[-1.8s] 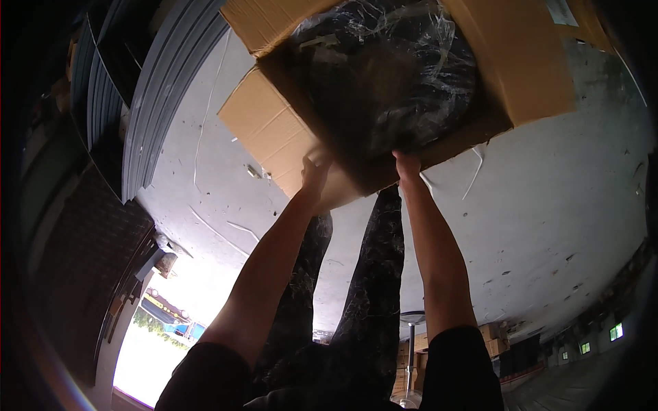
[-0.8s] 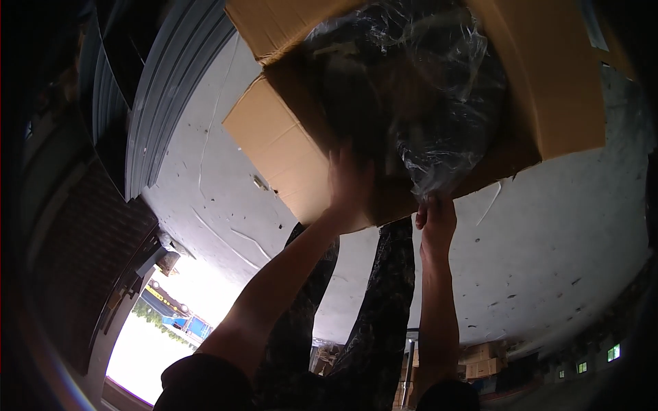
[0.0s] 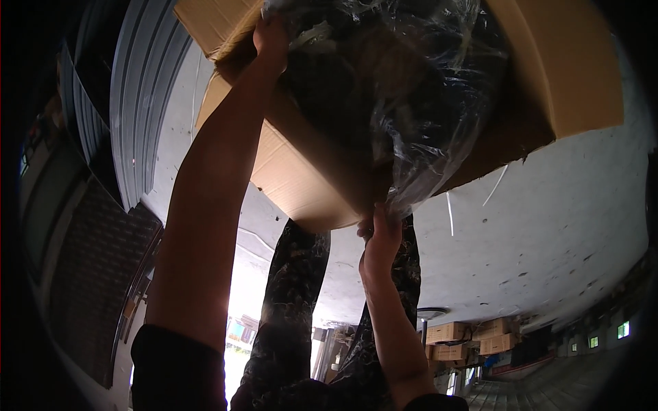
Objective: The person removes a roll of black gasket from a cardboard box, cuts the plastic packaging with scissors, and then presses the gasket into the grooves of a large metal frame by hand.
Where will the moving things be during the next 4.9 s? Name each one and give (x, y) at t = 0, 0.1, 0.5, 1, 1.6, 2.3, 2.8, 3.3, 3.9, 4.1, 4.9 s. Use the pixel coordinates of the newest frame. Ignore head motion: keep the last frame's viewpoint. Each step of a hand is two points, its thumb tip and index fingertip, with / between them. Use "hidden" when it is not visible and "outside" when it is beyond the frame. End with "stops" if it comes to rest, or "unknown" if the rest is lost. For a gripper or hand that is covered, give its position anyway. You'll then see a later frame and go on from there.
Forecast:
clear plastic bag: (411, 87) (404, 81) (369, 67) outside hidden hidden hidden hidden (141, 403) (89, 365) hidden
left hand: (276, 16)/(276, 16) (269, 22)/(276, 23) (277, 74)/(291, 80) (327, 344)/(320, 339) (310, 400)/(310, 387) (415, 29)/(365, 2) (359, 162)/(371, 175) (235, 390)/(234, 398) (222, 377)/(230, 369) (210, 355)/(213, 343) (263, 335)/(254, 272)
right hand: (379, 209)/(377, 210) (369, 206)/(367, 208) (369, 199)/(368, 199) (416, 216)/(409, 199) (349, 327)/(347, 329) (364, 394)/(369, 387) (413, 371)/(412, 368) (388, 349)/(400, 336) (191, 408)/(186, 396) (211, 376)/(213, 362) (276, 380)/(268, 367)

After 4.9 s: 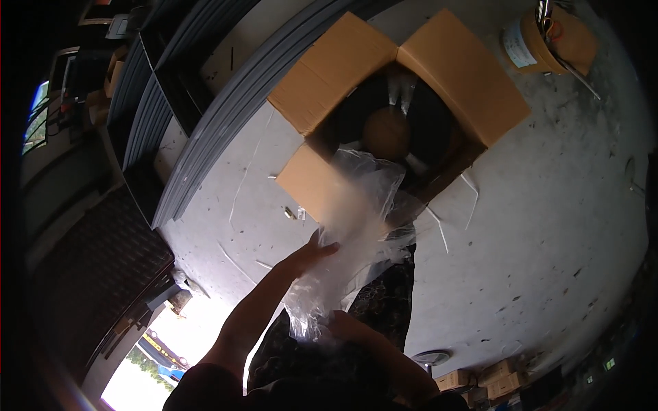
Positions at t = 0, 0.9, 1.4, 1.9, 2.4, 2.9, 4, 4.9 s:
clear plastic bag: (344, 241) (320, 229) (292, 301) (329, 371) (216, 337) (150, 315) (105, 232) hidden
left hand: (339, 249)/(325, 228) (318, 266)/(319, 257) (311, 323)/(322, 310) (291, 369)/(310, 347) (235, 347)/(211, 330) (153, 328)/(142, 315) (103, 248)/(124, 229) unknown
right hand: (325, 327)/(317, 318) (364, 276)/(381, 256) (304, 325)/(305, 308) (335, 385)/(345, 365) (205, 340)/(207, 323) (155, 313)/(159, 303) (101, 239)/(102, 223) (143, 251)/(150, 247)

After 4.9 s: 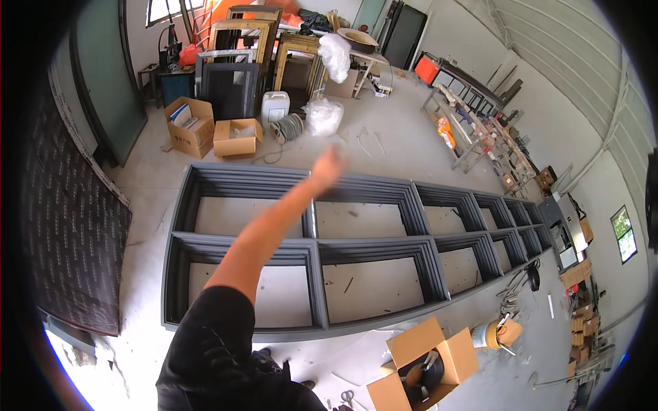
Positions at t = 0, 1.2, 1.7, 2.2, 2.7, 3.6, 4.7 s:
clear plastic bag: (334, 57) (318, 102) (318, 102) (318, 102) (318, 102) hidden hidden
left hand: (350, 162)/(338, 154) (247, 321)/(246, 322) (278, 328)/(278, 330) (359, 363)/(356, 362) (403, 377)/(400, 377) outside outside
right hand: (347, 406)/(347, 405) outside outside outside outside outside (499, 345)/(499, 345)

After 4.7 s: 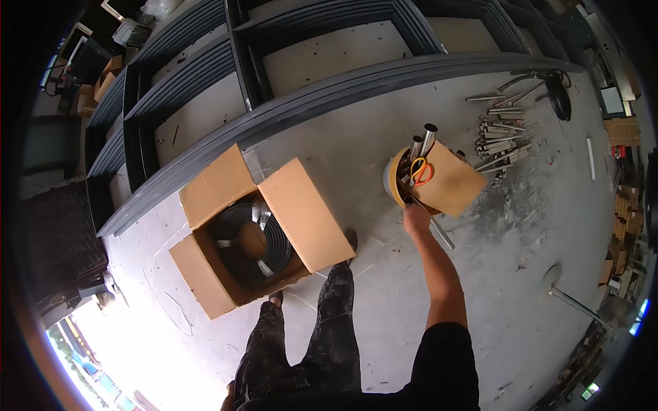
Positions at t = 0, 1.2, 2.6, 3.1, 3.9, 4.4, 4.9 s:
red and yellow scissors: (419, 173) (459, 164) outside (114, 354) (86, 296) (85, 244) (62, 182)
flat cardboard piece: (449, 181) (445, 186) outside (139, 363) (83, 289) (73, 250) (63, 213)
left hand: (236, 376)/(238, 379) (283, 394)/(284, 395) outside/(208, 405) (142, 371)/(143, 368) (84, 294)/(85, 291) (72, 259)/(74, 256) (61, 219)/(63, 211)
right hand: (409, 211)/(410, 209) (468, 171)/(468, 159) (187, 406)/(182, 404) (124, 355)/(123, 349) (95, 294)/(94, 294) (92, 242)/(94, 244) (67, 182)/(71, 178)

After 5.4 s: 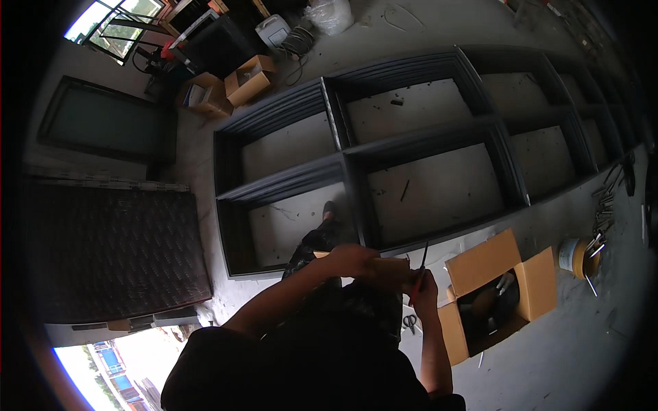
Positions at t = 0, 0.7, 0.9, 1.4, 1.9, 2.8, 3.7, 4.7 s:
red and yellow scissors: (422, 273) (398, 199) (401, 205) (391, 245) (381, 246) (381, 238) (447, 283) (457, 327)
flat cardboard piece: (386, 272) (379, 189) (380, 203) (371, 254) (367, 259) (358, 250) (353, 251) (358, 246)
left hand: (372, 275)/(374, 260) (303, 252)/(300, 247) (313, 262)/(310, 260) (321, 302)/(331, 306) (327, 284)/(328, 289) (371, 250)/(357, 247) (358, 251)/(352, 254) (371, 240)/(358, 246)
right hand: (403, 283)/(412, 276) (396, 203)/(402, 197) (395, 210)/(402, 206) (384, 246)/(390, 244) (382, 247)/(385, 245) (376, 241)/(381, 238) (440, 280)/(441, 285) (460, 321)/(456, 330)

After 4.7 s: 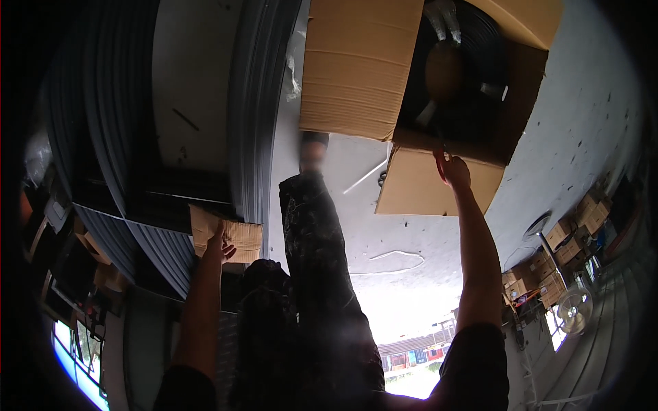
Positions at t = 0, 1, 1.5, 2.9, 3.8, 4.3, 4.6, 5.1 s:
red and yellow scissors: (442, 157) (449, 167) (453, 94) (439, 85) (440, 89) (445, 67) (413, 94) (464, 120)
small clear plastic wrap strip: (436, 21) (436, 21) (436, 21) (436, 21) (436, 21) (436, 21) (402, 6) (396, 10)
left hand: (219, 223)/(225, 239) (251, 222)/(255, 219) (385, 176)/(384, 183) (391, 166)/(388, 175) (393, 160)/(388, 168) (393, 162)/(389, 173) (392, 159)/(389, 168) (397, 157)/(394, 166)
right hand: (435, 150)/(446, 155) (443, 163)/(448, 180) (457, 81)/(441, 96) (450, 79)/(431, 81) (455, 88)/(440, 83) (459, 64)/(442, 61) (412, 92)/(411, 99) (465, 110)/(463, 124)

